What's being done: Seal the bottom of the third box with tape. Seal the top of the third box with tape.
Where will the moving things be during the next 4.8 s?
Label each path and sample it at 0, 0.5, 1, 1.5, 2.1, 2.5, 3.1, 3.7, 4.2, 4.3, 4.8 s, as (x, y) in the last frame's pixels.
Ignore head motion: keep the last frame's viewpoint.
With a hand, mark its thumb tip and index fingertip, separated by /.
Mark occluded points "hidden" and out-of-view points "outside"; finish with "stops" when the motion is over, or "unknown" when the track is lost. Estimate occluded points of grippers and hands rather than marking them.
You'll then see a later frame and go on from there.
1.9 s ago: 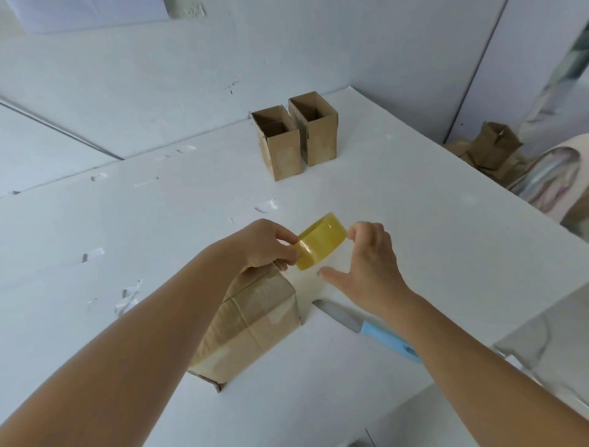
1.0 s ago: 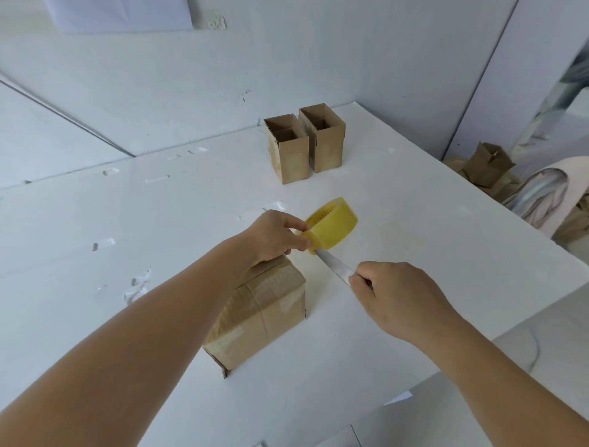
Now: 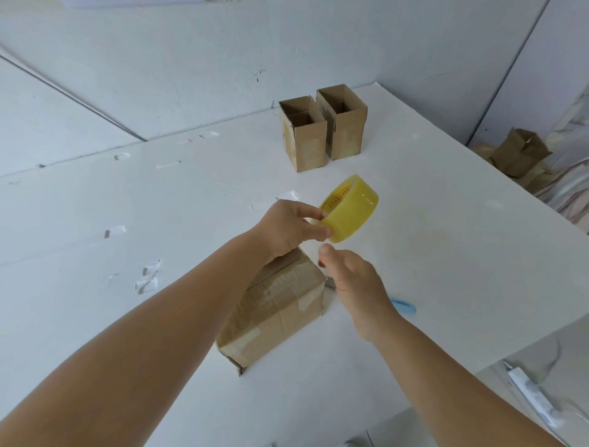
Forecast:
yellow tape roll: (349, 208) (325, 185) (251, 197) (238, 207) (269, 210) (291, 214) (303, 210) (354, 253) (347, 268) (346, 271) (340, 278)
brown cardboard box: (274, 309) (274, 309) (259, 305) (264, 313) (271, 312) stops
left hand: (331, 231)/(331, 220) (315, 208)/(314, 200) (242, 229)/(241, 216) (238, 235)/(245, 229) (239, 237)/(251, 221) (251, 241)/(251, 239) (255, 225)/(255, 231) (228, 234)/(230, 240) (225, 233)/(233, 237) (225, 234)/(232, 238) (247, 250)/(247, 254)
right hand: (325, 244)/(322, 268) (307, 249)/(310, 270) (300, 273)/(304, 285) (295, 249)/(289, 224) (285, 191)/(275, 166) (299, 208)/(299, 170) (318, 190)/(316, 168) (318, 250)/(338, 221) (323, 235)/(335, 241) (322, 237)/(334, 243) (317, 245)/(327, 252)

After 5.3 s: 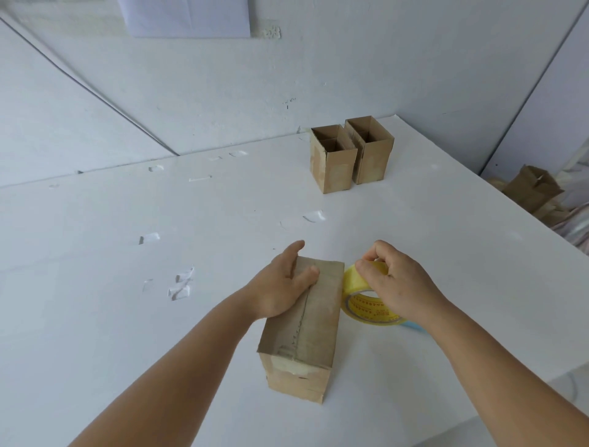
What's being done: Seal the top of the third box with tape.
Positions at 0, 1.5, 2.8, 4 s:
yellow tape roll: (374, 294) (334, 261) (353, 240) (341, 228)
knife with blue handle: (411, 325) (411, 325) (411, 325) (385, 290)
brown cardboard box: (302, 327) (289, 330) (309, 334) (309, 334)
left hand: (318, 264)/(304, 239) (325, 262)/(328, 260) (331, 257)/(339, 251) (324, 245)/(329, 239)
right hand: (356, 259)/(364, 268) (323, 230)/(326, 242) (366, 253)/(386, 230) (389, 294)/(378, 276)

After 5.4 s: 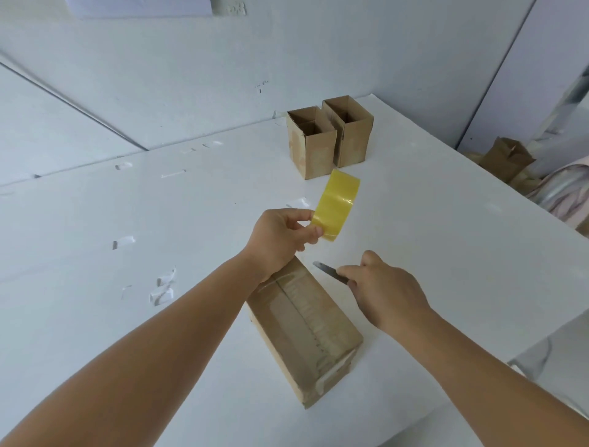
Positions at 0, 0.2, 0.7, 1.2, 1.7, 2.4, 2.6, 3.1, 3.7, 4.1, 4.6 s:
yellow tape roll: (335, 205) (333, 205) (334, 210) (298, 180) (242, 190) (214, 169) (234, 158) (281, 207) (314, 226) (320, 237) (343, 256)
knife with blue handle: (339, 275) (338, 266) (355, 282) (377, 303) stops
brown cardboard box: (306, 330) (306, 330) (306, 330) (301, 330) (295, 334) (281, 290) (279, 276) (277, 290) stops
left hand: (321, 229)/(325, 219) (321, 229)/(323, 219) (325, 236)/(324, 225) (300, 207)/(297, 199) (257, 224)/(257, 215) (238, 203)/(236, 195) (245, 188)/(242, 176) (257, 228)/(262, 207) (268, 261)/(265, 267) (250, 277)/(248, 275) (234, 294)/(228, 294)
right hand: (356, 274)/(341, 270) (357, 284)/(342, 263) (301, 254)/(304, 271) (305, 257)/(311, 277) (296, 268)/(314, 287) (285, 241)/(274, 220) (281, 225)/(275, 208) (306, 165)/(276, 175) (329, 184)/(313, 198) (320, 195)/(332, 207) (312, 241)/(330, 234)

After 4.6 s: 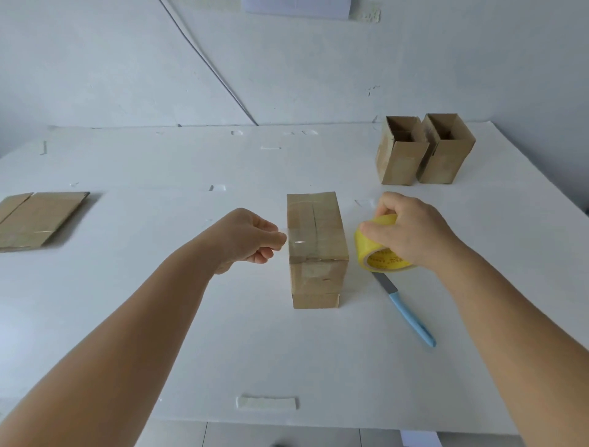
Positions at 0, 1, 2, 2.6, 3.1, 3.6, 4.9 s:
yellow tape roll: (384, 245) (373, 260) (372, 261) (372, 255) (387, 254) (393, 245) (392, 216)
knife with blue handle: (399, 302) (399, 302) (399, 302) (399, 302) (399, 302) (399, 302) (398, 287)
brown cardboard box: (317, 250) (317, 250) (315, 250) (309, 247) (308, 249) (314, 254) (300, 267)
left hand: (282, 242)/(278, 241) (287, 249)/(270, 254) (294, 266)/(304, 239) (351, 264)/(356, 228) (366, 237)/(368, 221) (379, 248)/(386, 248) (367, 229)/(374, 224)
right hand: (360, 223)/(379, 224) (351, 238)/(370, 241) (349, 237)/(368, 241) (373, 233)/(384, 251) (366, 241)/(384, 241) (385, 227)/(393, 214) (404, 293)/(391, 266)

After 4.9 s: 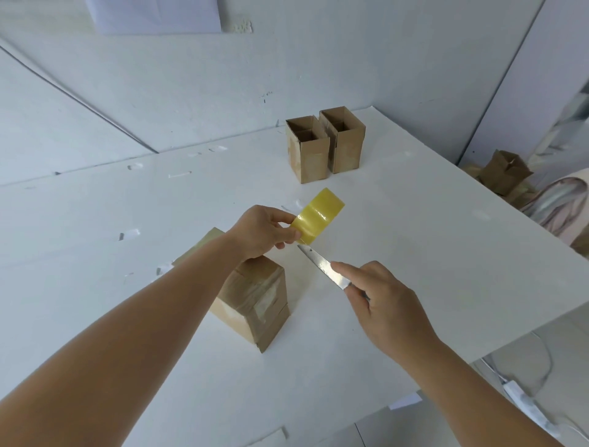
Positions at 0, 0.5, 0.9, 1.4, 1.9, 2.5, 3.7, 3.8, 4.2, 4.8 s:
yellow tape roll: (318, 216) (317, 220) (314, 210) (313, 212) (311, 207) (247, 180) (274, 197) (276, 203) (315, 215) (351, 255)
knife with blue handle: (342, 281) (312, 261) (310, 268) (359, 294) stops
brown cardboard box: (247, 291) (247, 291) (247, 291) (247, 291) (247, 291) (245, 294) (243, 299) (243, 299) (247, 304) (240, 299)
left hand: (300, 234)/(304, 228) (300, 237)/(302, 229) (298, 232)/(301, 224) (298, 231)/(300, 226) (296, 225)/(296, 218) (244, 209)/(247, 201) (260, 222)/(265, 206) (263, 221)/(267, 213) (268, 263)/(259, 240) (266, 306)/(246, 250)
right hand: (349, 285)/(331, 263) (348, 279)/(321, 259) (348, 286)/(320, 265) (284, 254)/(281, 267) (280, 250)/(281, 262) (275, 253)/(282, 264) (265, 204)/(270, 217) (266, 204)/(274, 221) (306, 223)/(309, 229) (251, 277)/(252, 250)

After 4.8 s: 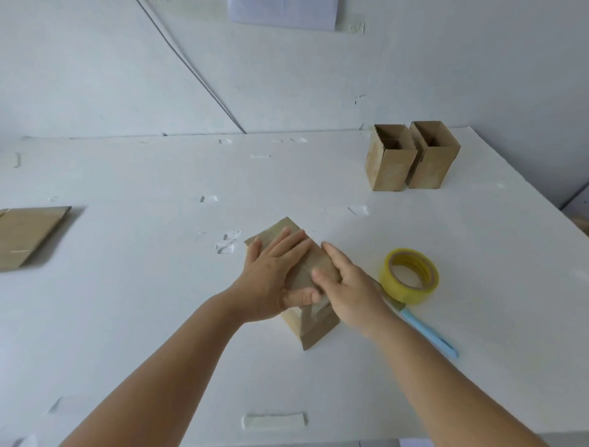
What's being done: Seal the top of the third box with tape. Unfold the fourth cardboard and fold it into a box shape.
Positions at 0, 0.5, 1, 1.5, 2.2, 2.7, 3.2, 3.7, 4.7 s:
brown cardboard box: (299, 281) (298, 285) (300, 287) (294, 282) (278, 199) (288, 190) (289, 221) (337, 165) (361, 139)
left hand: (322, 294)/(313, 238) (295, 266)/(288, 236) (300, 275)/(284, 232) (296, 266)/(264, 244) (271, 215)/(261, 190) (279, 228)/(272, 196) (274, 258)/(277, 241) (312, 210)/(320, 200) (339, 190)/(336, 173)
right hand: (313, 264)/(317, 240) (306, 300)/(319, 250) (300, 327)/(321, 259) (321, 278)/(311, 262) (295, 206)/(310, 191) (314, 222)/(320, 224) (313, 267)/(310, 252) (349, 213)/(349, 204) (357, 189)/(370, 173)

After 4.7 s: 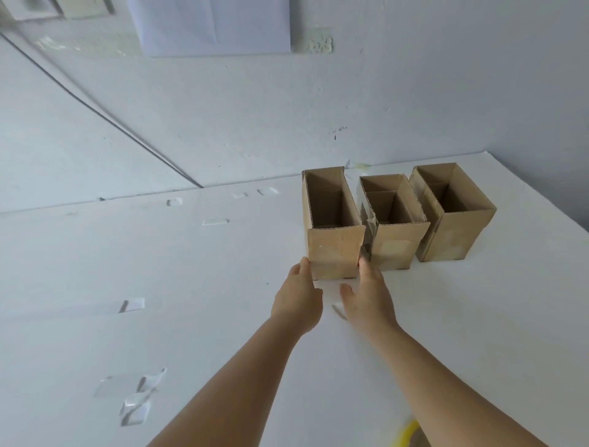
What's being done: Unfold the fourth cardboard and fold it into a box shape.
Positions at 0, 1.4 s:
brown cardboard box: (333, 226) outside
left hand: (314, 283)/(311, 254) outside
right hand: (342, 279)/(359, 250) outside

